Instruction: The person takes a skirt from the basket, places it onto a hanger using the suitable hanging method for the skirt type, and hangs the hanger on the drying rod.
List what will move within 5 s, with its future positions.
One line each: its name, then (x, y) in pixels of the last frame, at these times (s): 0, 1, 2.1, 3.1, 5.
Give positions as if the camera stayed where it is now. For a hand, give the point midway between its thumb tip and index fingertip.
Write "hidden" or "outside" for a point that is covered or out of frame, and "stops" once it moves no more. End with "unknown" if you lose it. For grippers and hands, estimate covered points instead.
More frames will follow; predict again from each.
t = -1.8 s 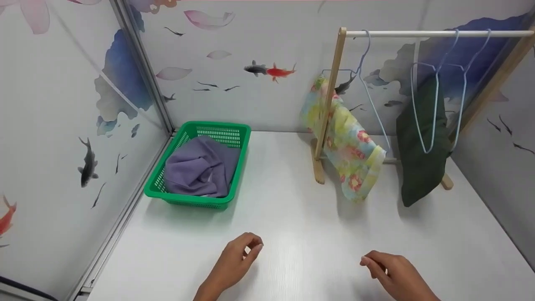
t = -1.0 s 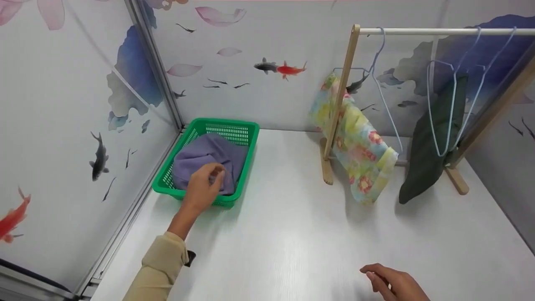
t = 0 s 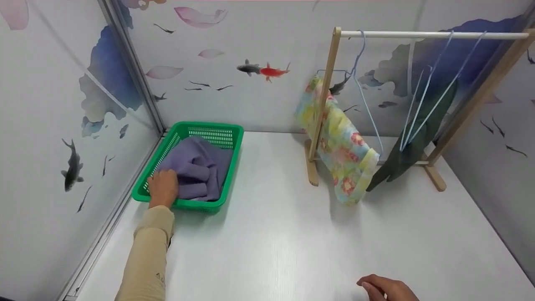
purple skirt: (195, 169) (201, 157) (270, 197) (306, 242) (364, 232)
left hand: (177, 178) (182, 115) (256, 124) (301, 175) (254, 203)
right hand: (363, 284) (362, 278) (350, 241) (343, 198) unknown

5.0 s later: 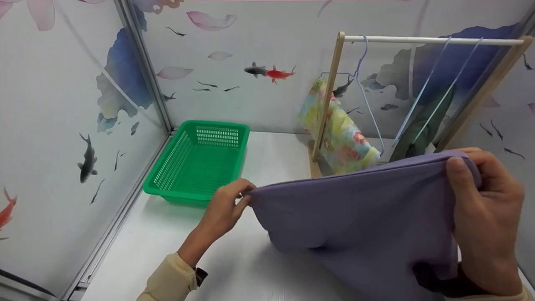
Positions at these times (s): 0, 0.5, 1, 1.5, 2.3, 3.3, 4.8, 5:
purple skirt: (364, 222) (350, 222) (345, 234) (326, 261) (327, 248) (336, 225) (310, 239) (309, 235)
left hand: (261, 195) (250, 167) (289, 178) (335, 202) (307, 205) (254, 158) (334, 223) (299, 224)

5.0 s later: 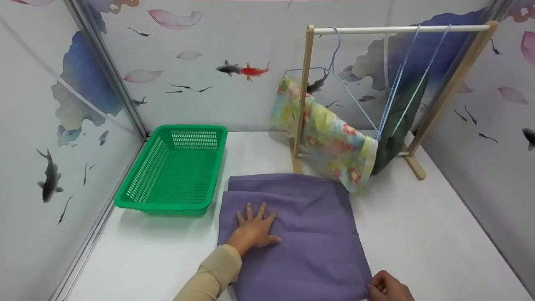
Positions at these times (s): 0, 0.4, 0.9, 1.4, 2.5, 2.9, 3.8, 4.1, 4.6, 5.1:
left hand: (282, 226) (231, 227) (227, 224) (241, 242) unknown
right hand: (374, 286) (374, 286) (370, 286) (371, 285) (363, 283) (370, 281) (344, 265) (344, 266) (350, 262) (366, 215)

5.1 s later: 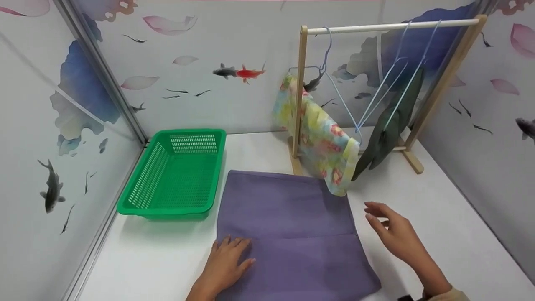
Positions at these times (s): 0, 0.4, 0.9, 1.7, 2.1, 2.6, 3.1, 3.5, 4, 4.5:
light blue wire hanger: (385, 87) (385, 87) (386, 86) (384, 84) (384, 74) (396, 74) (394, 123) (391, 165) (380, 202) (368, 210)
left hand: (257, 252) (252, 254) (250, 257) (253, 260) (253, 262) (254, 266) (255, 267) (256, 266) (261, 268) (318, 268)
right hand: (367, 210) (376, 153) (375, 121) (373, 117) (379, 112) (385, 127) (392, 182) (394, 217) (393, 247) (378, 257)

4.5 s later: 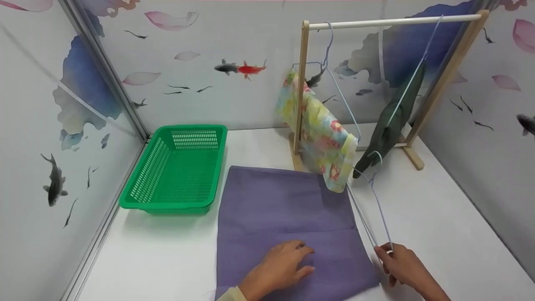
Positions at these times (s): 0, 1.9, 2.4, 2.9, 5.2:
light blue wire hanger: (368, 205) (365, 220) (360, 219) (357, 221) (310, 218)
left hand: (318, 261) (353, 280) (354, 280) (348, 280) (298, 256)
right hand: (378, 251) (368, 287) (363, 287) (368, 295) (328, 289)

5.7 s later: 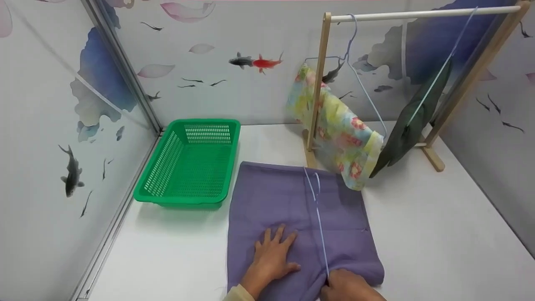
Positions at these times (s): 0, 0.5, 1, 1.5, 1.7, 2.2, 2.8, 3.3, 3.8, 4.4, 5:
purple skirt: (301, 229) (301, 229) (300, 229) (301, 229) (302, 230) (302, 230) (301, 231) (299, 226) (330, 234) (334, 244) (334, 251)
light blue wire hanger: (319, 220) (315, 222) (304, 217) (302, 221) (306, 220) (308, 221) (307, 212) (311, 192) (320, 189) (329, 189) (332, 198)
left hand: (301, 250) (287, 245) (288, 245) (289, 246) (291, 247) (291, 246) (293, 249) (289, 240) (274, 203) (260, 185) (253, 211)
right hand: (332, 296) (326, 297) (317, 288) (312, 291) (316, 284) (323, 286) (322, 274) (351, 262) (402, 240) (425, 230) (428, 217)

